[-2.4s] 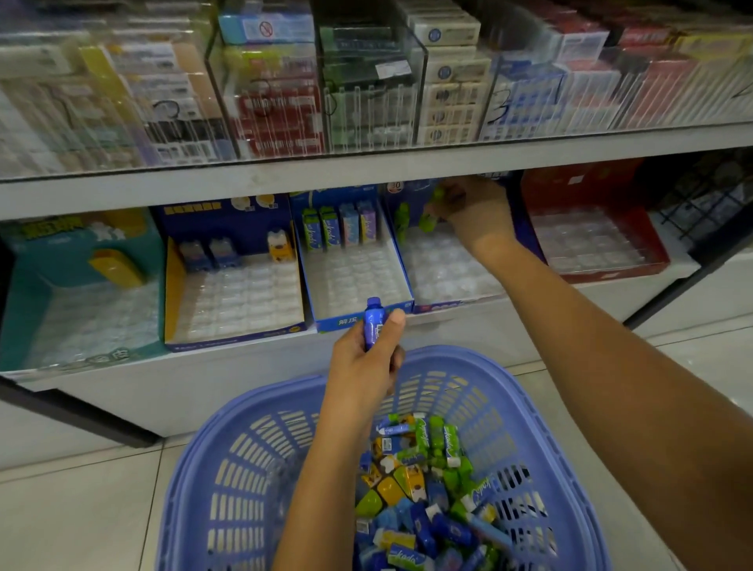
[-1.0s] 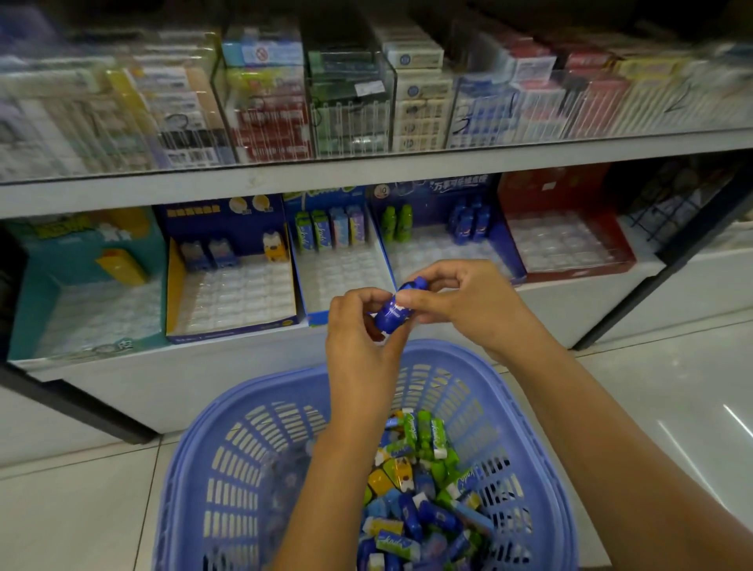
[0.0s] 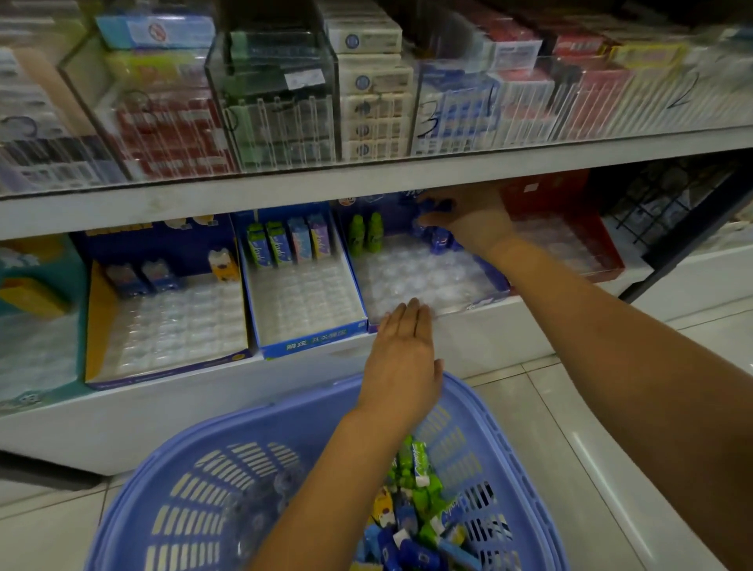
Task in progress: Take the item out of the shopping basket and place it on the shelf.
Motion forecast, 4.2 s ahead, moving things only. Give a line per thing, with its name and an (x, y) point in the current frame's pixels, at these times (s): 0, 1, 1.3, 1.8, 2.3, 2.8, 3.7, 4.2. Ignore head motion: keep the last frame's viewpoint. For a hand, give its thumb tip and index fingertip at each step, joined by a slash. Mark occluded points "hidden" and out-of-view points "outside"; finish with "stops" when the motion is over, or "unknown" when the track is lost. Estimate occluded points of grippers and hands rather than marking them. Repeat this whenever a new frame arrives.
blue bottle-shaped eraser: (431, 207) (415, 224) stops
left hand: (440, 347)/(420, 289) (390, 400)/(393, 396) outside outside (387, 526)/(365, 542) (399, 509)/(402, 511) (347, 480)/(351, 490) (316, 389)/(324, 397)
right hand: (420, 217)/(421, 204) (384, 380)/(409, 380) outside/(414, 529) (422, 564)/(419, 526) (443, 546)/(450, 534) (386, 498)/(412, 518) (380, 534)/(390, 516) (356, 338)/(356, 321)

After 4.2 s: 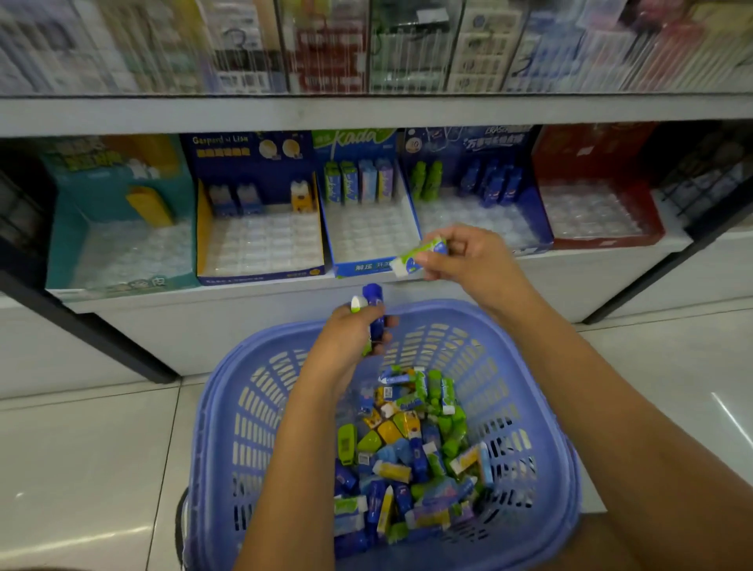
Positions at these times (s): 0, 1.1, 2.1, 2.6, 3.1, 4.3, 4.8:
green gum-pack eraser: (419, 255) (333, 189) stops
blue bottle-shaped eraser: (374, 308) (311, 257) (390, 257) (433, 246) (480, 181) (475, 189) (475, 189)
green gum-pack eraser: (360, 320) (290, 278) (360, 284) (384, 282) (383, 283) (404, 280) (397, 185)
left hand: (379, 303)/(386, 309) (309, 253)/(322, 251) (396, 269)/(386, 289) (416, 271)/(409, 254) (405, 270)/(413, 264) (397, 262)/(421, 273) (404, 253)/(399, 240)
right hand: (420, 261)/(421, 246) (342, 183)/(344, 180) (395, 281)/(405, 247) (431, 243)/(433, 227) (481, 184)/(485, 172) (411, 267)/(403, 252) (393, 193)/(397, 169)

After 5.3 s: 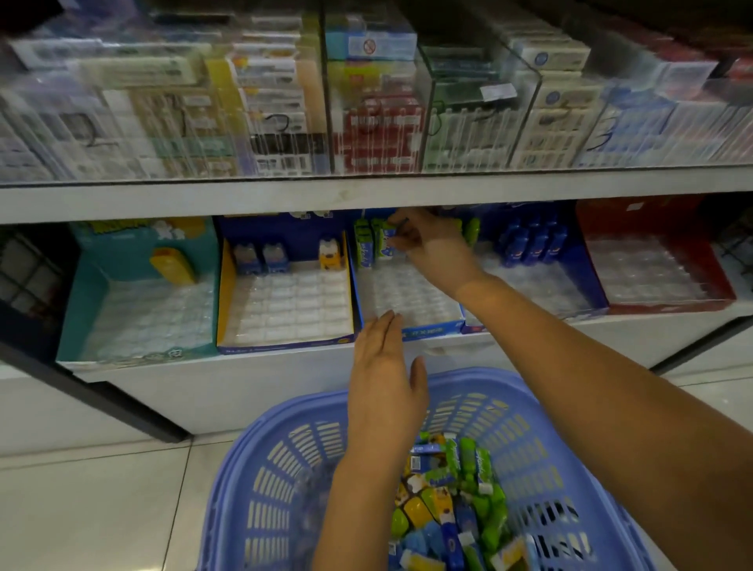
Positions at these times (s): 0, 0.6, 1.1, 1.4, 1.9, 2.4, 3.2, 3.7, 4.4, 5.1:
green gum-pack eraser: hidden hidden hidden hidden hidden hidden (433, 369) (388, 250) (364, 256) (367, 261)
blue bottle-shaped eraser: hidden hidden hidden hidden hidden (434, 435) (406, 380) (348, 355) (335, 347) (381, 346)
blue-gray carton-shaped eraser: hidden hidden hidden hidden hidden hidden (391, 426) (343, 400) (331, 394) (355, 372)
left hand: (418, 349)/(393, 304) (409, 345)/(399, 311) (408, 549)/(410, 531) (387, 550)/(393, 549) (405, 483)/(398, 491) (435, 396)/(435, 429) (396, 345)/(415, 365) (332, 328)/(361, 343) (317, 325)/(344, 332) (397, 356)/(382, 337)
right hand: (395, 242)/(393, 225) (407, 257)/(398, 229) (445, 552)/(455, 519) outside/(441, 512) (449, 500)/(441, 473) (438, 433)/(431, 410) (440, 386)/(424, 342) (373, 248)/(399, 269) (368, 253)/(369, 238) (385, 281)/(380, 274)

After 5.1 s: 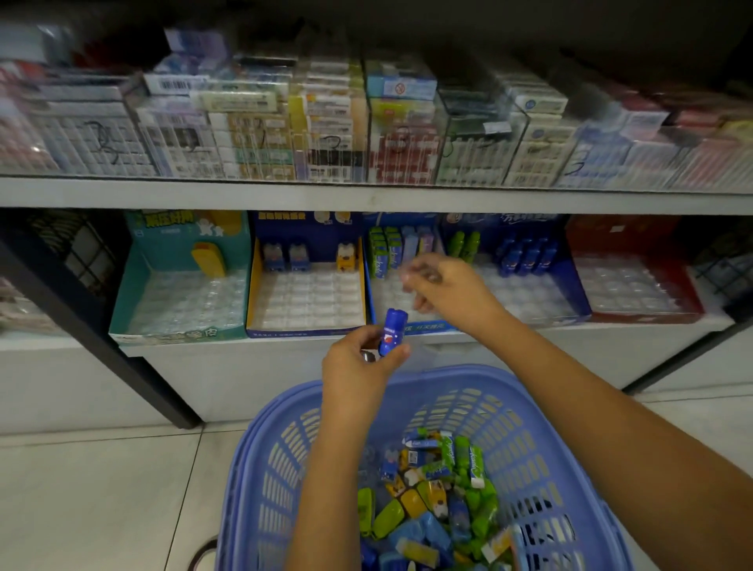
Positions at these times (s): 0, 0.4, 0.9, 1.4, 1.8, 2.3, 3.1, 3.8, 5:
blue bottle-shaped eraser: (392, 333) (453, 346) (478, 331) (560, 261) (554, 270) stops
blue-gray carton-shaped eraser: (368, 356) (406, 359) (425, 350) (437, 388) (431, 376) (431, 360) (451, 317) (386, 251) (273, 265)
left hand: (405, 343)/(393, 326) (459, 357)/(448, 336) (469, 334)/(464, 331) (447, 337)/(462, 336) (430, 325)/(458, 329) (420, 326)/(433, 313) (427, 312)/(450, 329) (362, 330)/(351, 304) (328, 354)/(338, 356)
right hand: (398, 278)/(393, 273) (466, 353)/(453, 336) (472, 345)/(465, 315) (562, 267)/(558, 246) (556, 275)/(553, 255) (488, 315)/(502, 298) (459, 323)/(451, 297) (396, 247)/(403, 237) (344, 349)/(353, 347)

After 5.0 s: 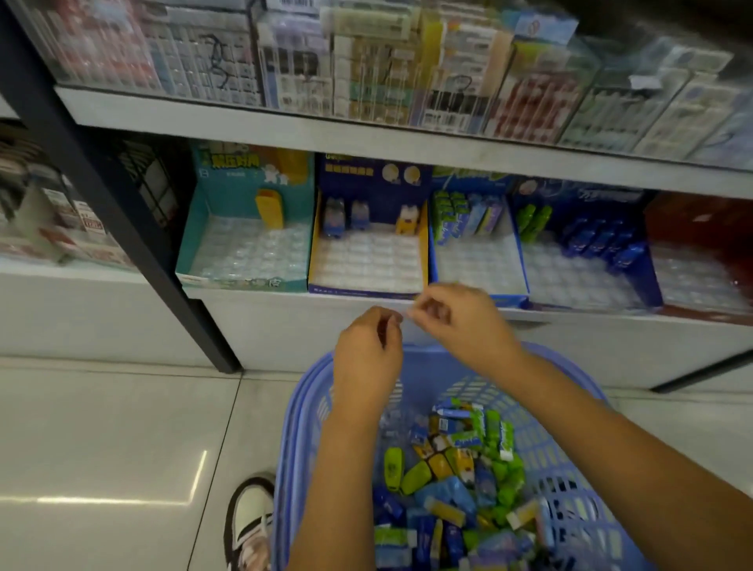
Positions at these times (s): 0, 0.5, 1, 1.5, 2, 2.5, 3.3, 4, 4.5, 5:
green gum-pack eraser: hidden hidden hidden (467, 426) (552, 297) (471, 223) (460, 232) stops
lime green oblong eraser case: (415, 478) (415, 478) (424, 455) (434, 429) (462, 324) (436, 306) (443, 304) (455, 265) (260, 198) (216, 204)
lime green oblong eraser case: (393, 467) (393, 467) (405, 444) (419, 418) (439, 321) (412, 306) (417, 305) (378, 282) (247, 296) (205, 308)
left hand: (390, 317)/(397, 320) (394, 463)/(384, 464) (417, 471)/(410, 462) (436, 427)/(437, 428) (460, 315)/(471, 319) (432, 299)/(440, 300) (440, 308)/(446, 291) (397, 271)/(414, 277) (233, 269)/(265, 267) (212, 296)/(217, 295)
right hand: (407, 314)/(414, 313) (465, 452)/(460, 423) (457, 488)/(440, 463) (463, 431)/(452, 427) (564, 283)/(549, 305) (478, 217)/(476, 204) (472, 226)/(465, 219) (460, 260)/(468, 243) (271, 197)/(272, 178) (224, 189)/(222, 178)

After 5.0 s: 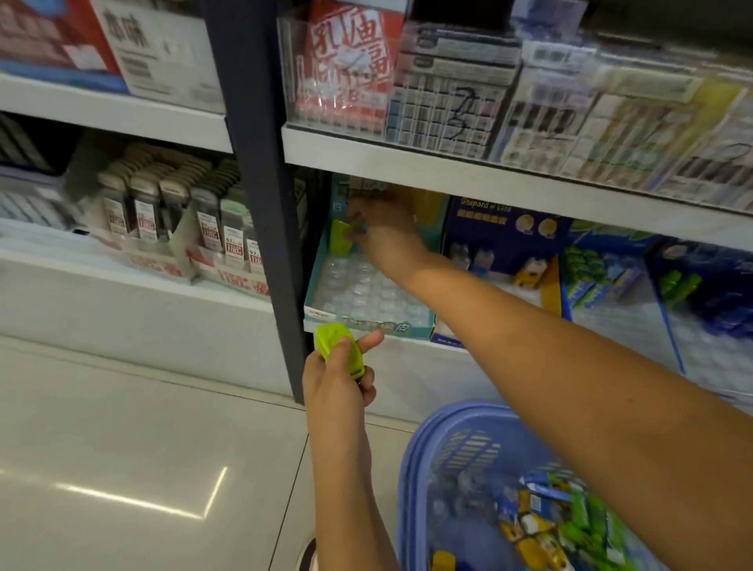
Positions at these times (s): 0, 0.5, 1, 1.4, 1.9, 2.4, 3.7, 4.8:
lime green oblong eraser case: (340, 350) (344, 340) (349, 317) (369, 256) (339, 251) stops
left hand: (345, 337)/(351, 337) (352, 336)/(364, 334) (342, 327)/(336, 304) (356, 312)/(341, 282) (364, 329)/(354, 298) (409, 325)/(420, 321) outside/(454, 561) (549, 368)/(568, 375)
right hand: (352, 225)/(349, 213) (358, 229)/(353, 216) (343, 246)/(344, 215) (372, 254)/(375, 224) (350, 241)/(341, 232) (422, 291)/(413, 280) (532, 553)/(523, 533) (631, 399)/(624, 366)

